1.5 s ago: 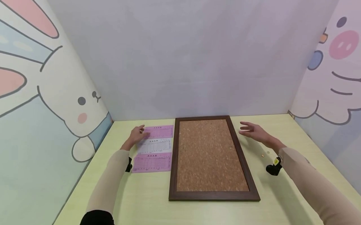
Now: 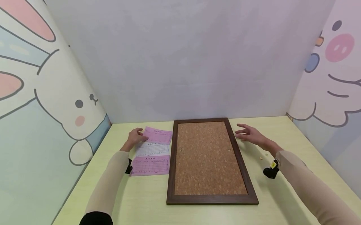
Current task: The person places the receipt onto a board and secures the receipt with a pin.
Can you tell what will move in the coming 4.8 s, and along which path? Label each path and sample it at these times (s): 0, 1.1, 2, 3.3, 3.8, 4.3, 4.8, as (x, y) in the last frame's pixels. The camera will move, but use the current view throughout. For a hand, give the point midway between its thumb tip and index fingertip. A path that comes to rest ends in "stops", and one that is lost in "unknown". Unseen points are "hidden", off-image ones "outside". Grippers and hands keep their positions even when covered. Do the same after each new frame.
pink paper receipt: (157, 136) (154, 133) (159, 128) (173, 124) (177, 124) (179, 124) (181, 125)
left hand: (143, 134) (138, 133) (143, 130) (157, 127) (161, 127) (163, 126) (165, 126)
right hand: (239, 131) (239, 134) (239, 134) (238, 134) (235, 135) stops

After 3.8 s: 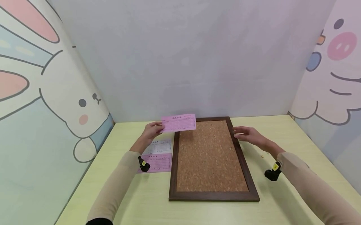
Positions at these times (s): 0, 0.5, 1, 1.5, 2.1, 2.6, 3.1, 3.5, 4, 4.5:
pink paper receipt: (179, 123) (181, 123) (183, 123) (186, 124) (186, 125) (187, 125) (187, 125) (188, 125) stops
left hand: (163, 125) (165, 125) (167, 125) (169, 126) (170, 126) (171, 126) (171, 126) (172, 126) stops
right hand: (236, 133) (235, 133) (235, 135) (234, 135) (230, 136) (227, 136) (225, 137) (223, 137) (221, 136) (220, 136)

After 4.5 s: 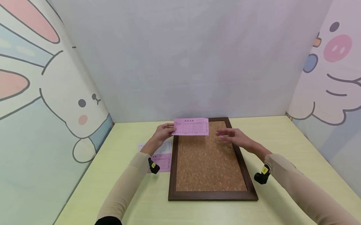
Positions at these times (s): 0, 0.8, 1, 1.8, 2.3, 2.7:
pink paper receipt: (191, 127) (194, 129) (194, 129) (198, 131) (200, 132) (203, 132)
left hand: (175, 127) (178, 129) (179, 129) (182, 131) (184, 132) (187, 133)

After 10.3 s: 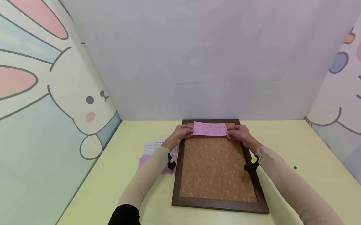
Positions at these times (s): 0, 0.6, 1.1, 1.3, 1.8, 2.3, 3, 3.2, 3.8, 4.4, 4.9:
right hand: (228, 132) (229, 132) (229, 132) (230, 132) (233, 133) (238, 132) (244, 133) (247, 133) (259, 134) (263, 141) (274, 150)

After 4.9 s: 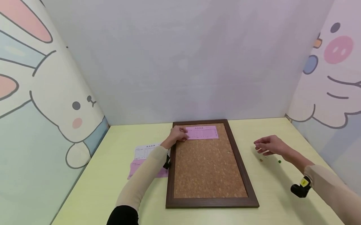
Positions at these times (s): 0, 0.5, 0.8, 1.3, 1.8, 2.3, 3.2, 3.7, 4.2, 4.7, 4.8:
green push pin: (280, 161) (280, 161) (280, 161) (280, 161) (279, 161) (267, 152) (240, 142) (227, 134) (216, 132) (209, 129) (207, 128)
right hand: (260, 146) (268, 151) (278, 154) (284, 162) (282, 162) (271, 154) (244, 143) (230, 137) (218, 134) (211, 131) (209, 130)

